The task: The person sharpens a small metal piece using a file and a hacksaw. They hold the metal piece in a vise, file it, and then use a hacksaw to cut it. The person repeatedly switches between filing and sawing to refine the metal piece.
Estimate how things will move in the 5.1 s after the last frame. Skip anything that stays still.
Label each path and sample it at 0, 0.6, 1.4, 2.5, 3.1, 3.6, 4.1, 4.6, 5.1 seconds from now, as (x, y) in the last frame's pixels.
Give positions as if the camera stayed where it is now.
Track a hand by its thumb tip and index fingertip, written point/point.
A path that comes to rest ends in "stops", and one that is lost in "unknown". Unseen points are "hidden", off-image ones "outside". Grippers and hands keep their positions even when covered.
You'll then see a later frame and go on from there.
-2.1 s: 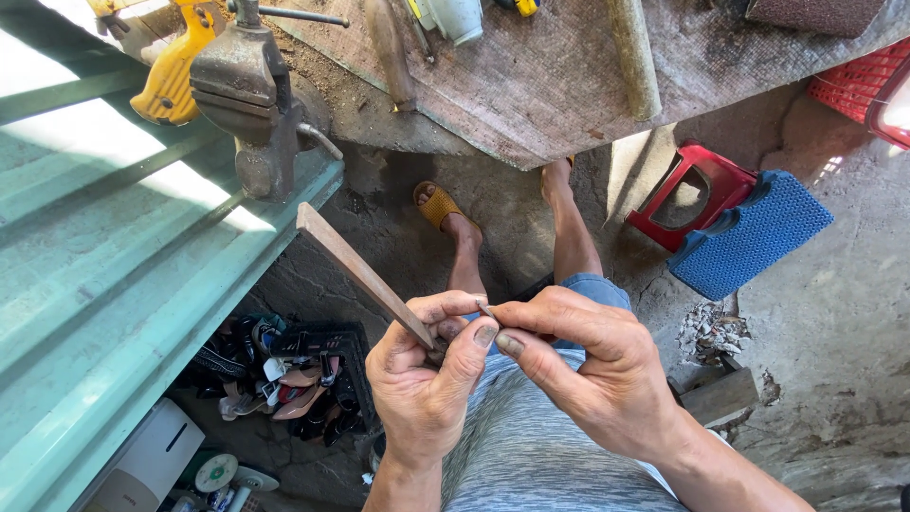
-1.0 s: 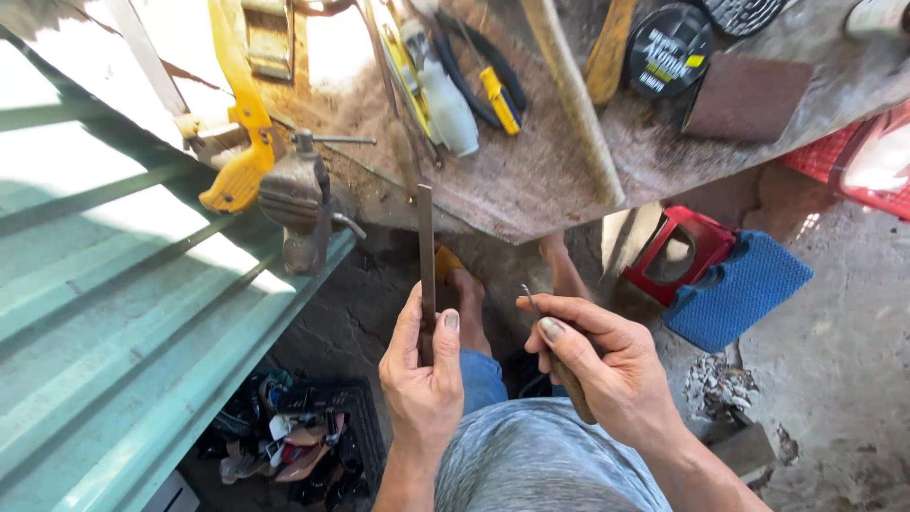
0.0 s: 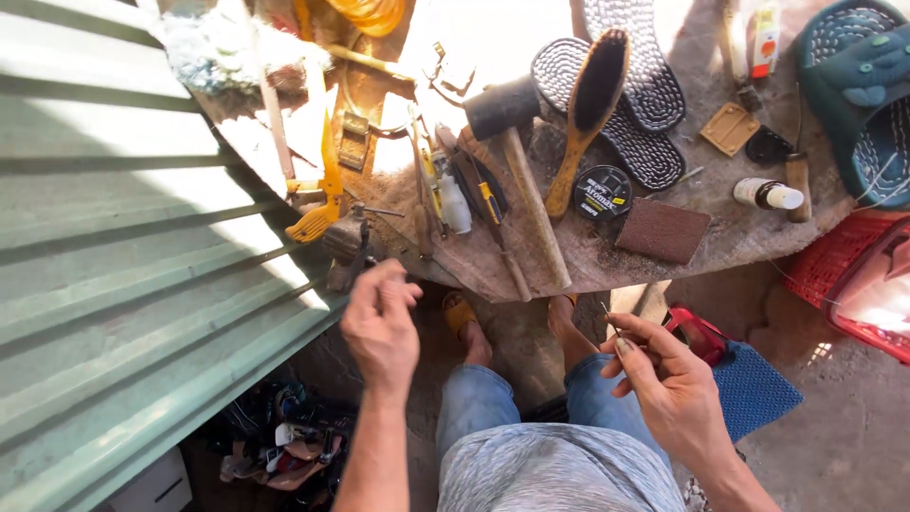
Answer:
small metal awl with wooden handle: (621, 337) (429, 312) (355, 254) (314, 179) (356, 256) (354, 262) (350, 246) (349, 242) (347, 238)
yellow hacksaw: (324, 121) (329, 116) (253, 145) (243, 154) (217, 193) (304, 241) (345, 238) (355, 253) (362, 273)
left hand: (395, 272)/(397, 267) (339, 171)/(319, 172) (247, 191)/(247, 189) (234, 193)/(237, 182) (212, 322)/(202, 290) (257, 371)/(259, 340) (315, 361)/(307, 342) (316, 379)/(308, 361) (317, 396)/(313, 382)
right hand: (621, 347)/(608, 317) (437, 322)/(419, 289) (363, 266)/(352, 237) (306, 186)/(294, 182) (366, 264)/(345, 236) (360, 271)/(348, 246) (364, 275)/(351, 243) (370, 273)/(353, 242) (374, 276)/(355, 241)

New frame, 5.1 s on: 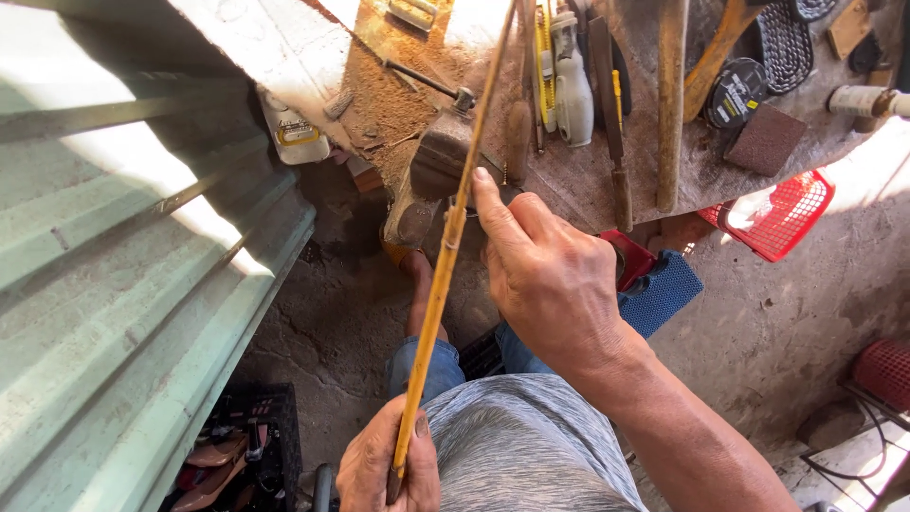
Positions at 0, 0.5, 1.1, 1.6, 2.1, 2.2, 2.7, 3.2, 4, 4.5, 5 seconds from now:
small metal awl with wooden handle: (471, 169) (469, 163) hidden hidden hidden hidden (463, 162) (490, 196) (480, 168) (474, 158) (471, 163)
yellow hacksaw: (455, 225) (420, 235) (459, 197) (462, 199) (462, 230) (464, 238) (442, 242) (422, 238) (440, 204) (457, 182) (458, 189)
left hand: (417, 418)/(402, 399) (392, 432)/(396, 426) (405, 385)/(396, 366) (423, 398)/(401, 376) (424, 421)/(409, 401) (425, 429)/(406, 410) (411, 440)/(391, 420) (391, 431)/(384, 415) (406, 400)/(399, 383) (417, 402)/(402, 378) (419, 413)/(396, 390)
right hand: (502, 227)/(482, 174) (502, 214)/(479, 163) (514, 211)/(482, 171) (489, 211)/(483, 169) (498, 212)/(480, 170) (484, 207)/(483, 174) (483, 206)/(475, 159) (509, 208)/(479, 182) (503, 188)/(492, 158) (487, 212)/(486, 155) (494, 184)/(482, 161)

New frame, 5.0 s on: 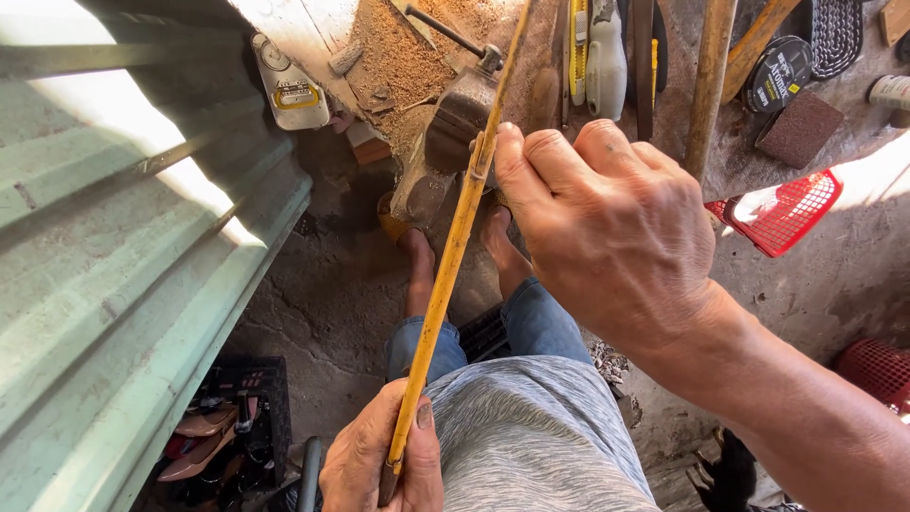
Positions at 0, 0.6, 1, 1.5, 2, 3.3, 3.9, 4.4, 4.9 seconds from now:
yellow hacksaw: (478, 164) (459, 184) (436, 220) (492, 138) (488, 125) (480, 147) (494, 129) (496, 134) (454, 278)
left hand: (424, 406)/(401, 380) (424, 426)/(398, 403) (407, 453)/(398, 428) (452, 320)/(425, 288) (457, 302)/(433, 267) (438, 328)/(413, 301) (450, 304)/(425, 273) (455, 315)/(431, 285) (424, 460)/(401, 439)
right hand: (524, 159)/(513, 132) (524, 159)/(509, 138) (538, 166)/(509, 136) (542, 162)/(536, 167) (547, 165)/(529, 163) (555, 165)/(536, 165) (553, 166)/(542, 187) (547, 172)/(540, 190) (543, 174)/(527, 162)

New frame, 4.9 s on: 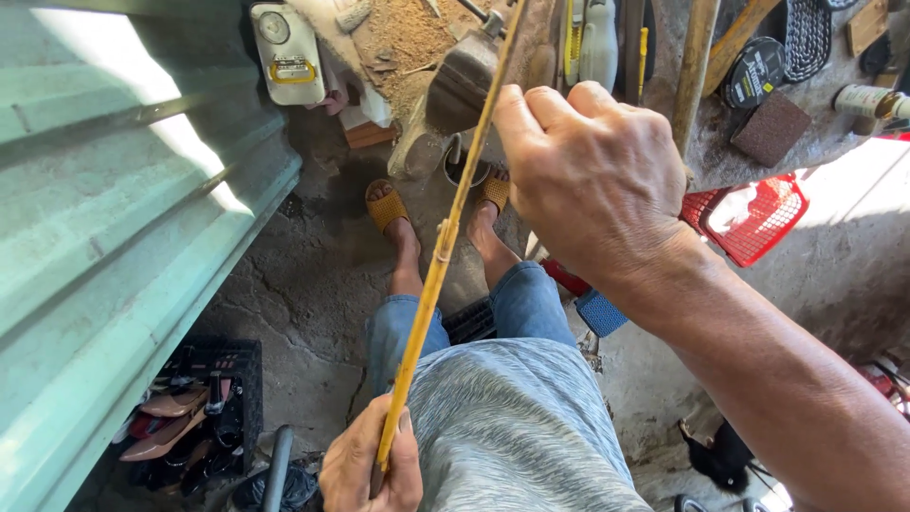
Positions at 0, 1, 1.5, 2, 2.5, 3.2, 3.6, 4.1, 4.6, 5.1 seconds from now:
yellow hacksaw: (445, 242) (451, 140) (480, 81) (506, 86) (502, 122) (427, 215) (408, 216) (430, 215) (428, 232) (491, 79)
left hand: (406, 416)/(384, 394) (392, 368)/(367, 344) (400, 330)/(371, 300) (433, 278)/(414, 248) (436, 316)/(412, 289) (383, 394)/(362, 372) (379, 390)/(362, 369) (393, 406)/(378, 386) (387, 418)/(369, 392) (417, 302)/(402, 282)
right hand: (540, 132)/(525, 119) (537, 114)/(525, 103) (526, 115)/(517, 96) (519, 108)/(510, 90) (537, 117)/(538, 150) (534, 164)/(518, 100) (544, 167)/(525, 101) (542, 181)/(517, 101) (545, 172)/(513, 103) (527, 160)/(518, 98)

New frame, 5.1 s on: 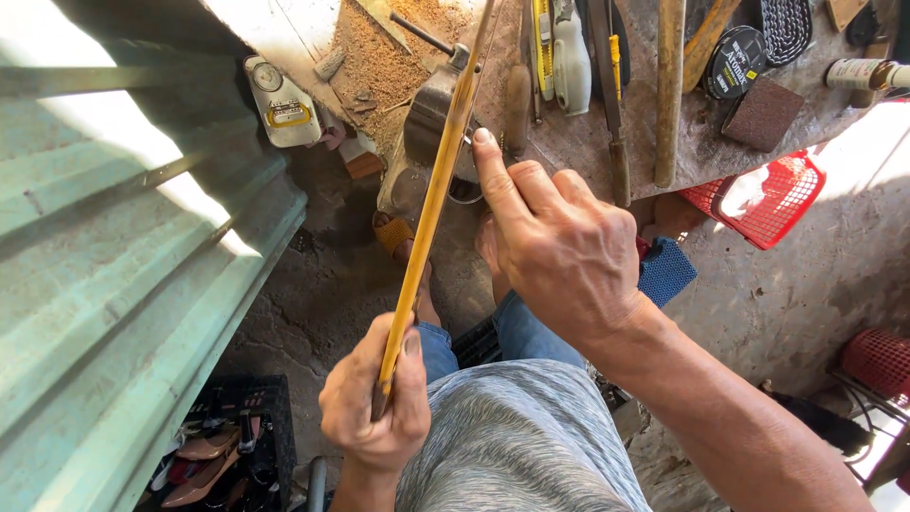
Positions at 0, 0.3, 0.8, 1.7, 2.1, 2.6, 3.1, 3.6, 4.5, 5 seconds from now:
yellow hacksaw: (458, 117) (465, 67) (467, 47) (440, 167) (420, 237) (448, 76) (466, 37) (476, 64) (437, 100) (455, 49)
left hand: (412, 339)/(396, 321) (428, 264)/(410, 238) (433, 235)/(418, 207) (410, 380)/(390, 359) (397, 416)/(377, 394) (416, 279)/(401, 257) (428, 222)/(416, 197) (441, 264)/(421, 236) (419, 326)/(398, 309) (429, 232)/(412, 207)
right hand: (504, 188)/(485, 133) (493, 180)/(483, 127) (500, 171)/(482, 125) (505, 183)/(487, 128) (504, 181)/(484, 129) (493, 169)/(487, 125) (490, 171)/(487, 120) (510, 176)/(490, 126) (526, 187)/(492, 127) (470, 188)/(489, 124)

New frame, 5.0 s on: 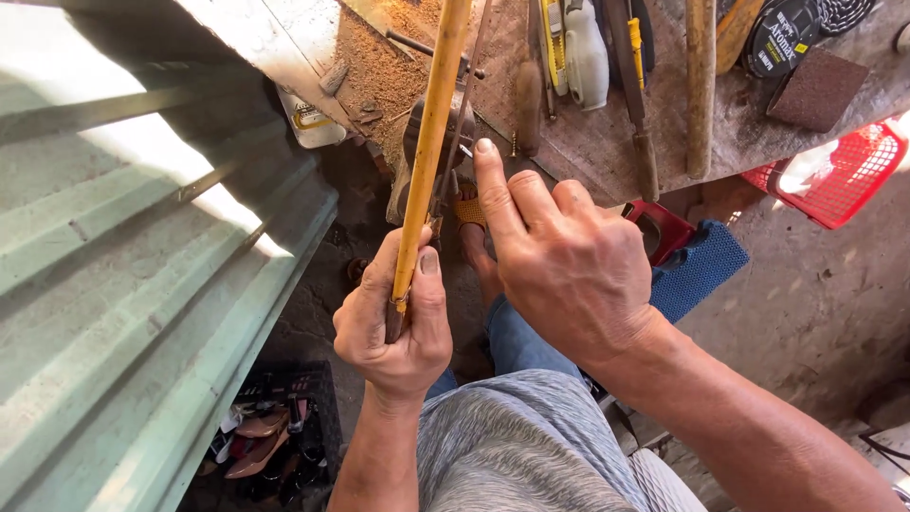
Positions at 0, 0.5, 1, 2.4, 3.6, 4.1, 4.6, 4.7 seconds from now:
small metal awl with wooden handle: (466, 151) (467, 153) (465, 153) (471, 157) (579, 52) (543, 41) (596, 7) outside
yellow hacksaw: (444, 71) (440, 66) (453, 79) (449, 148) outside outside outside outside
left hand: (426, 257)/(409, 232) (428, 250)/(416, 226) (439, 265)/(422, 236) (431, 351)/(412, 326) (290, 208)/(255, 193) (331, 76)/(319, 43) outside outside
right hand: (469, 209)/(484, 144) (478, 199)/(485, 142) (481, 203)/(482, 144) (512, 211)/(483, 151) (586, 71)/(564, 13) (543, 46)/(530, 6) (584, 18)/outside outside

